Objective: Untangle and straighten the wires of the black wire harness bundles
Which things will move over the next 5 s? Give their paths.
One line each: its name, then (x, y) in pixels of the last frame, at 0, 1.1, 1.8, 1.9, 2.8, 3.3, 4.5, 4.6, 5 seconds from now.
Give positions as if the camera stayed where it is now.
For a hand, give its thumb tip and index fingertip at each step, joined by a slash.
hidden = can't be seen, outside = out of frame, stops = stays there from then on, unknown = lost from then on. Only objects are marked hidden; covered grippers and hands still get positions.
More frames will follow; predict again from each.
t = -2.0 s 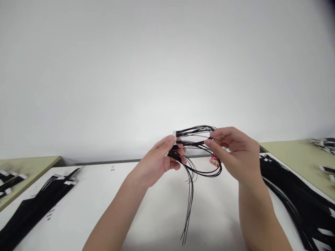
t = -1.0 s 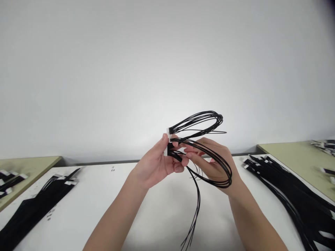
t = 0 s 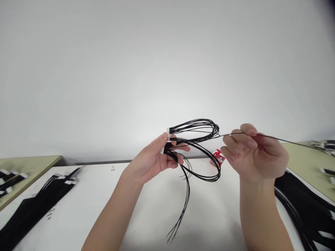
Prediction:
left hand: (168, 132)/(176, 142) (178, 137)/(180, 150) (178, 136)/(182, 150) (178, 136)/(182, 150) (181, 137)/(184, 152) (169, 131)/(177, 143) (174, 133)/(178, 145) (174, 133)/(178, 145) (176, 135)/(179, 147)
right hand: (252, 131)/(245, 140) (206, 146)/(202, 147) (207, 147)/(203, 146) (207, 147)/(203, 147) (204, 147)/(200, 147) (194, 155)/(200, 156) (250, 128)/(246, 129) (255, 127)/(246, 130) (215, 150)/(216, 151)

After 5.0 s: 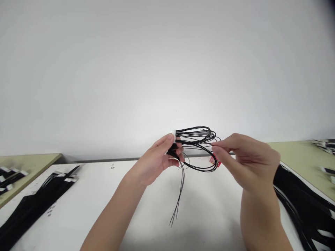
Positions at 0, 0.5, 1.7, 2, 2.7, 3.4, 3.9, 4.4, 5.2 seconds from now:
left hand: (175, 134)/(178, 146) (177, 134)/(179, 148) (184, 139)/(186, 154) (183, 138)/(186, 153) (169, 131)/(176, 142) (171, 133)/(184, 150) (166, 129)/(176, 144) (171, 132)/(177, 143) (176, 134)/(179, 149)
right hand: (216, 149)/(217, 151) (209, 150)/(210, 154) (202, 146)/(202, 150) (202, 145)/(202, 147) (207, 139)/(211, 151) (184, 153)/(176, 155) (216, 152)/(214, 157) (271, 130)/(259, 135) (211, 151)/(206, 152)

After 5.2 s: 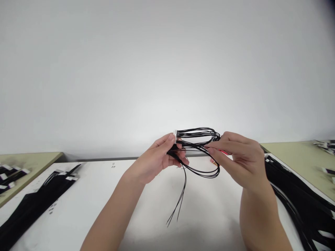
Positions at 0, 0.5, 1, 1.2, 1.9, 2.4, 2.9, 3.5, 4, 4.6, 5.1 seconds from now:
black wire harness with white connectors: (194, 145) (195, 146) (195, 145) (195, 145) (192, 147) (192, 147) (191, 146) (194, 145) (192, 138) stops
left hand: (176, 134)/(179, 148) (179, 135)/(180, 150) (180, 136)/(184, 151) (182, 137)/(185, 151) (183, 138)/(185, 153) (182, 139)/(186, 154) (182, 138)/(185, 154) (179, 135)/(181, 149) (170, 130)/(178, 142) stops
right hand: (211, 151)/(206, 152) (212, 151)/(207, 152) (209, 146)/(205, 149) (203, 146)/(200, 147) (200, 147)/(196, 150) (199, 148)/(195, 151) (197, 150)/(191, 149) (205, 145)/(200, 141) (194, 157)/(201, 162) (192, 157)/(187, 156) (199, 153)/(194, 157)

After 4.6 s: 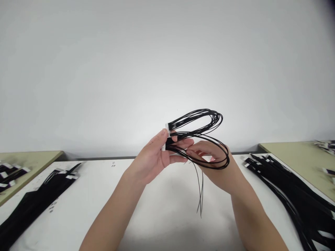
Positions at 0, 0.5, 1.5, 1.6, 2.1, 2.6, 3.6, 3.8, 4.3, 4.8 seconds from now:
black wire harness with white connectors: (193, 135) (191, 137) (192, 138) (192, 139) (193, 143) (193, 143) (194, 140) (192, 138) (196, 141) (194, 138)
left hand: (167, 129)/(177, 141) (168, 129)/(177, 141) (173, 131)/(177, 143) (175, 131)/(178, 144) (179, 134)/(180, 147) (179, 136)/(182, 149) (173, 131)/(178, 145) (166, 128)/(173, 143) (167, 130)/(174, 145) (168, 130)/(177, 144)
right hand: (192, 155)/(186, 154) (199, 152)/(194, 155) (246, 122)/(238, 125) (264, 122)/(252, 122) (208, 145)/(209, 151) (206, 148)/(208, 156) (234, 126)/(228, 127) (203, 138)/(200, 137) (189, 150)/(181, 145) (222, 148)/(218, 149)

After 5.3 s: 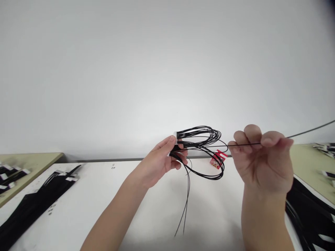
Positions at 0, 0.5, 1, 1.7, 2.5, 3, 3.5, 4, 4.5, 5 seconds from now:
black wire harness with white connectors: (195, 145) (197, 147) (198, 148) (196, 146) (193, 149) (193, 149) (191, 148) (194, 145) (194, 140) (192, 135)
left hand: (177, 135)/(181, 148) (180, 137)/(180, 153) (181, 138)/(181, 153) (181, 137)/(183, 152) (183, 139)/(185, 155) (184, 139)/(186, 156) (185, 140)/(189, 156) (177, 135)/(178, 150) (171, 132)/(179, 144) (167, 130)/(176, 142)
right hand: (280, 138)/(265, 147) (217, 153)/(209, 148) (217, 152)/(211, 150) (213, 147)/(210, 148) (201, 150)/(201, 154) (203, 147)/(201, 154) (198, 148)/(197, 154) (208, 145)/(208, 142) (196, 142)/(217, 140) (187, 151)/(187, 155)

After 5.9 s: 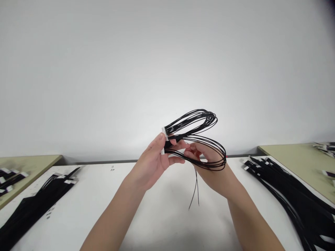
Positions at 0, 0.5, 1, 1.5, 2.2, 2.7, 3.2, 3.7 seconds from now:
black wire harness with white connectors: (192, 137) (193, 138) (194, 139) (193, 146) (194, 147) (194, 147) (191, 147) (190, 141)
left hand: (164, 133)/(175, 145) (164, 133)/(176, 145) (169, 135)/(178, 147) (176, 137)/(181, 152) (179, 139)/(182, 154) (179, 140)/(183, 155) (181, 141)/(185, 155) (168, 133)/(175, 146)
right hand: (188, 154)/(186, 157) (189, 154)/(188, 156) (236, 137)/(232, 147) (273, 137)/(260, 142) (210, 151)/(214, 162) (206, 148)/(205, 156) (198, 148)/(195, 155) (230, 132)/(227, 129)

